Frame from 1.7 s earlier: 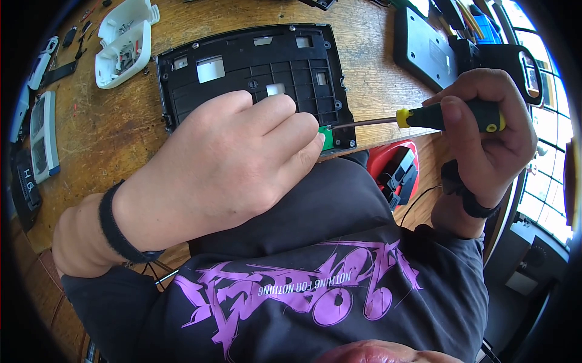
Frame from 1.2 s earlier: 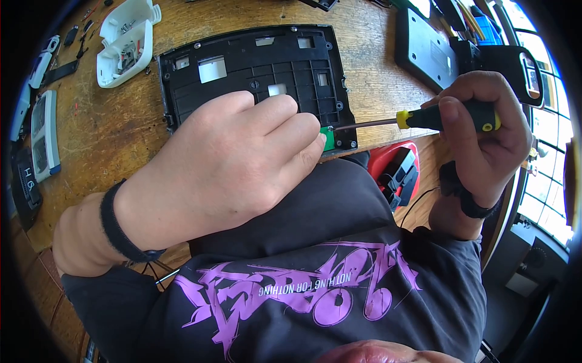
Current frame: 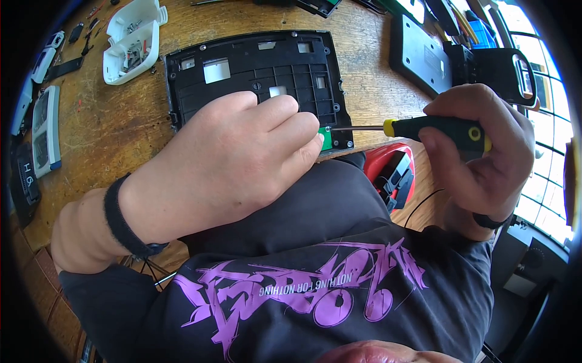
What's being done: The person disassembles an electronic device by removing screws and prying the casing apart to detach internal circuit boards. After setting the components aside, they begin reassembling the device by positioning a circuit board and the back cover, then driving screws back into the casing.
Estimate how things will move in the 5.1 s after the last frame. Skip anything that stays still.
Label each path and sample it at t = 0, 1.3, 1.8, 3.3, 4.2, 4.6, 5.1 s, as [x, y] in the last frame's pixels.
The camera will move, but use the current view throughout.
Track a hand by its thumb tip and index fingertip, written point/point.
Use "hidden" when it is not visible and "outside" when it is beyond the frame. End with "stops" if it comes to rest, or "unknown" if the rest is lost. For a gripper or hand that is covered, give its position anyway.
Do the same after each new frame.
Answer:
green and yellow screwdriver: [418, 128] [413, 121] [411, 130] [415, 130] [411, 127] [408, 126] [408, 121]
right hand: [436, 146]/[441, 111] [415, 144]/[430, 103] [415, 156]/[439, 108] [414, 149]/[428, 125] [414, 148]/[418, 100] [425, 133]/[411, 88] [418, 136]/[414, 106]

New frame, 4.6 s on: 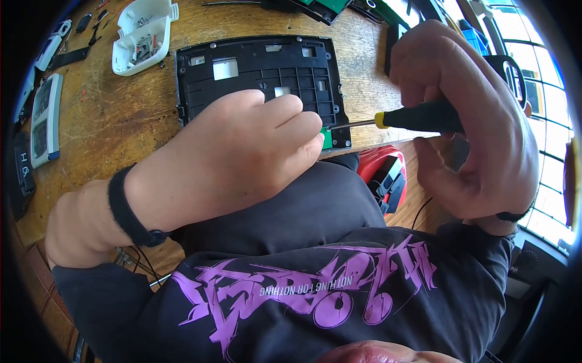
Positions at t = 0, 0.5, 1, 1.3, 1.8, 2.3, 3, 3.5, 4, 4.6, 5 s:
green and yellow screwdriver: [406, 118] [405, 115] [402, 125] [404, 123] [404, 121] [403, 114] [399, 111] [417, 100] [464, 122] [460, 148] [414, 125]
left hand: [262, 167]/[308, 142] [259, 174]/[310, 145] [256, 176]/[309, 145] [257, 175]/[310, 144] [257, 176]/[310, 143] [256, 176]/[311, 144] [258, 173]/[310, 145] [298, 137]/[336, 112] [353, 127]/[353, 102] [348, 135]/[353, 117] [348, 119]/[348, 107]
right hand: [420, 125]/[408, 85] [413, 129]/[410, 101] [401, 143]/[421, 98] [435, 142]/[413, 112] [415, 144]/[417, 113] [410, 123]/[417, 92] [409, 113]/[422, 85] [402, 98]/[443, 101] [470, 145]/[458, 109] [460, 153]/[466, 111] [422, 98]/[446, 77]

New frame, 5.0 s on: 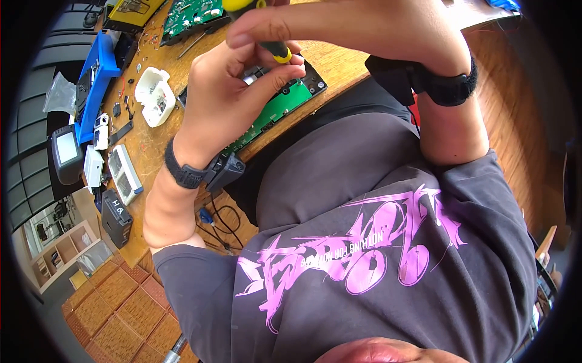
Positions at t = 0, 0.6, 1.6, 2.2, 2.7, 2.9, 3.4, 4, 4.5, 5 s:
green and yellow screwdriver: [273, 44] [274, 44] [285, 33] [285, 19] [281, 20] [258, 38] [273, 17] outside outside outside
left hand: [290, 69]/[284, 60] [292, 79]/[281, 53] [238, 130]/[235, 119] [236, 128]/[238, 118] [236, 130]/[240, 119] [237, 128]/[234, 122] [238, 131]/[231, 123] [197, 132]/[192, 123] [210, 165]/[202, 143] [230, 174]/[214, 144]
right hand: [245, 26]/outside [248, 51]/[233, 21] [275, 50]/outside [271, 29]/outside [265, 26]/outside [246, 44]/outside [255, 0]/outside outside outside outside

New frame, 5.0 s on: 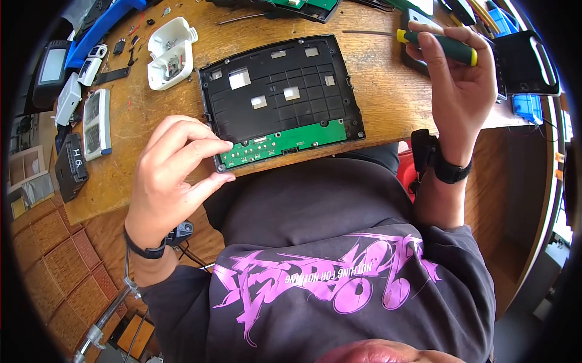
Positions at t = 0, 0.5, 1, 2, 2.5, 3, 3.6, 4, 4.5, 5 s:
green and yellow screwdriver: [418, 39] [373, 62] [352, 70] stops
black plastic casing with green circuit board: [278, 102] [278, 102] [270, 101] [273, 103] [272, 104] [272, 106] [278, 131] stops
left hand: [225, 182]/[223, 145] [223, 180]/[215, 147] [222, 176]/[217, 152] [223, 174]/[227, 154] [225, 175]/[226, 154] [227, 179]/[227, 154] [231, 202]/[234, 190] [229, 200]/[234, 187] [229, 196]/[234, 185] [230, 194]/[234, 183]
right hand: [427, 38]/[444, 27] [379, 78]/[381, 63] [324, 151]/[308, 118] [326, 155]/[284, 135] [322, 156]/[283, 137] [333, 157]/[283, 136] [329, 187]/[288, 170] [338, 185]/[307, 165] [344, 180]/[318, 161] [349, 173]/[331, 161]

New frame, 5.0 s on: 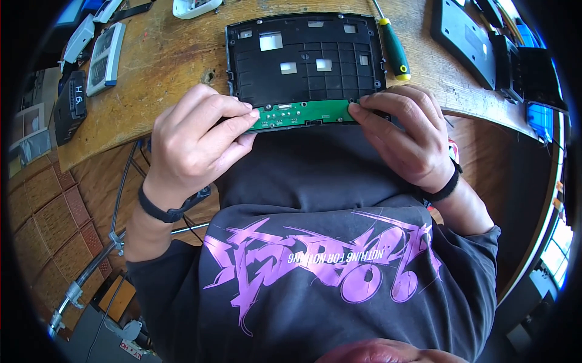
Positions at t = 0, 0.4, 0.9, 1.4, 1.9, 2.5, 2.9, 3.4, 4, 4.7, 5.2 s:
green and yellow screwdriver: [388, 32] [388, 32] [388, 32] [388, 32] [388, 32] [388, 32] [388, 32] [388, 32] [388, 32] [471, 25] [304, 113]
left hand: [240, 132]/[250, 115] [288, 128]/[313, 114] [303, 130]/[337, 107] [270, 128]/[285, 96] [248, 133]/[263, 110] [248, 134]/[264, 108] [248, 133]/[261, 109] [247, 133]/[261, 114] [248, 129]/[261, 117] [251, 132]/[257, 114] [254, 132]/[259, 116]
right hand: [374, 127]/[361, 106] [373, 130]/[358, 108] [372, 131]/[361, 110] [376, 127]/[355, 101] [355, 136]/[319, 112] [345, 135]/[319, 116] [343, 136]/[319, 112] [344, 128]/[318, 113] [426, 55]/[396, 27] [505, 48]/[492, 9] [299, 189]/[286, 74]

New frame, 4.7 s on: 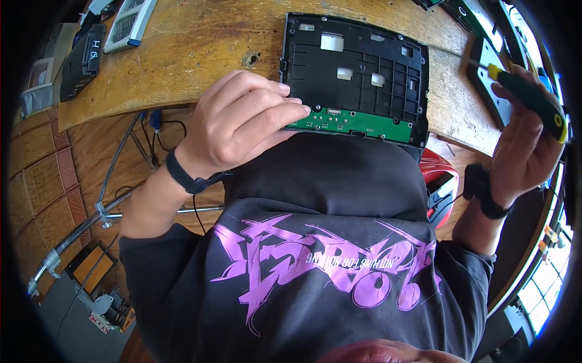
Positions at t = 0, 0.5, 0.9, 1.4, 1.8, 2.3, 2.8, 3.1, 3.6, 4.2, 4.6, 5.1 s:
green and yellow screwdriver: [513, 83] [386, 130] [379, 128] [372, 130] [359, 129] [358, 127] [366, 132] [362, 131] [364, 111] [357, 138] [381, 87] [314, 139]
right hand: [537, 113]/[535, 76] [373, 203]/[384, 88] [364, 189]/[381, 79] [361, 181]/[376, 86] [343, 176]/[351, 78] [342, 181]/[364, 67] [358, 168]/[382, 81] [353, 170]/[379, 80] [355, 139]/[397, 54] [355, 158]/[380, 57] [396, 83]/[406, 18] [337, 202]/[321, 94]

